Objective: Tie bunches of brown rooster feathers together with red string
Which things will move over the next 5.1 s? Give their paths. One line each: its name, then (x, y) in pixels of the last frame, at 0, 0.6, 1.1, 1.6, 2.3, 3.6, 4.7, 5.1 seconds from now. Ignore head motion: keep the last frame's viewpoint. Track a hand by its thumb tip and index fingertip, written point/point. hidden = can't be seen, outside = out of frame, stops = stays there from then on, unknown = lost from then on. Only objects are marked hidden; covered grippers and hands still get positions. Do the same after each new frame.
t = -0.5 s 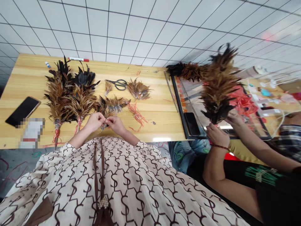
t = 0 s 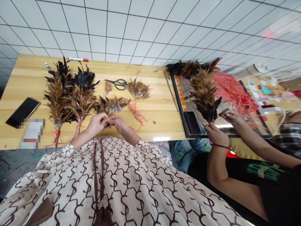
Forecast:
small brown feather bunch: (107, 122) (105, 120) (104, 121) (104, 122) (105, 121) (107, 120) (104, 114) (104, 114)
left hand: (105, 121)/(107, 122) (107, 116)/(104, 117) (106, 118)/(105, 117) (106, 118)/(105, 120) (107, 120)/(105, 119) (107, 118)/(104, 120) (104, 123)/(104, 123) (103, 122)/(103, 123)

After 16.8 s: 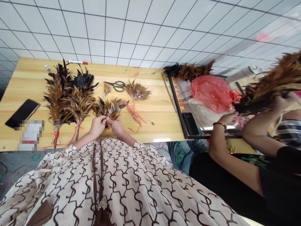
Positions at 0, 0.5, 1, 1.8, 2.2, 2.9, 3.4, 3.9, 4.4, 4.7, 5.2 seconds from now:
loose brown feather tuft: (113, 113) (113, 112) (115, 106) (112, 107) (114, 107) (111, 108) (111, 109) (112, 110) (114, 111) (117, 112) (117, 112)
left hand: (106, 120)/(108, 122) (105, 122)/(106, 125) (102, 115)/(102, 118) (104, 115)/(102, 117) (105, 114)/(104, 115) (111, 112)/(109, 114) (109, 113)/(106, 113) (109, 116)/(106, 116) (112, 120)/(108, 120) (111, 118)/(110, 119) (107, 118)/(109, 121)
right hand: (104, 116)/(109, 119) (106, 114)/(110, 117) (115, 108)/(118, 111) (111, 113)/(111, 115) (113, 110)/(119, 113) (111, 110)/(117, 114) (109, 113)/(114, 116) (106, 114)/(111, 117) (107, 119)/(109, 117) (107, 117)/(110, 116) (107, 116)/(110, 115)

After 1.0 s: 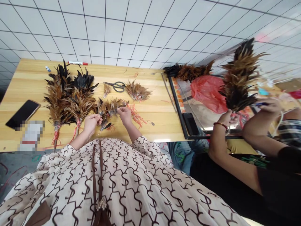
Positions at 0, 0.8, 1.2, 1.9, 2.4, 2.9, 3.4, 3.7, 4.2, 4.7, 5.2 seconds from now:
left hand: (102, 115)/(101, 118) (104, 115)/(102, 117) (105, 114)/(104, 115) (111, 112)/(108, 114) (109, 113)/(105, 114) (109, 116)/(106, 116) (111, 120)/(107, 120) (111, 118)/(110, 119) (107, 118)/(109, 121) (104, 114)/(103, 118) (104, 115)/(103, 116)
right hand: (115, 108)/(117, 112) (110, 113)/(111, 115) (113, 110)/(119, 114) (111, 110)/(116, 114) (109, 113)/(114, 116) (106, 115)/(111, 117) (106, 119)/(109, 118) (107, 117)/(109, 116) (106, 116)/(109, 115) (118, 105)/(120, 107) (114, 113)/(113, 114)

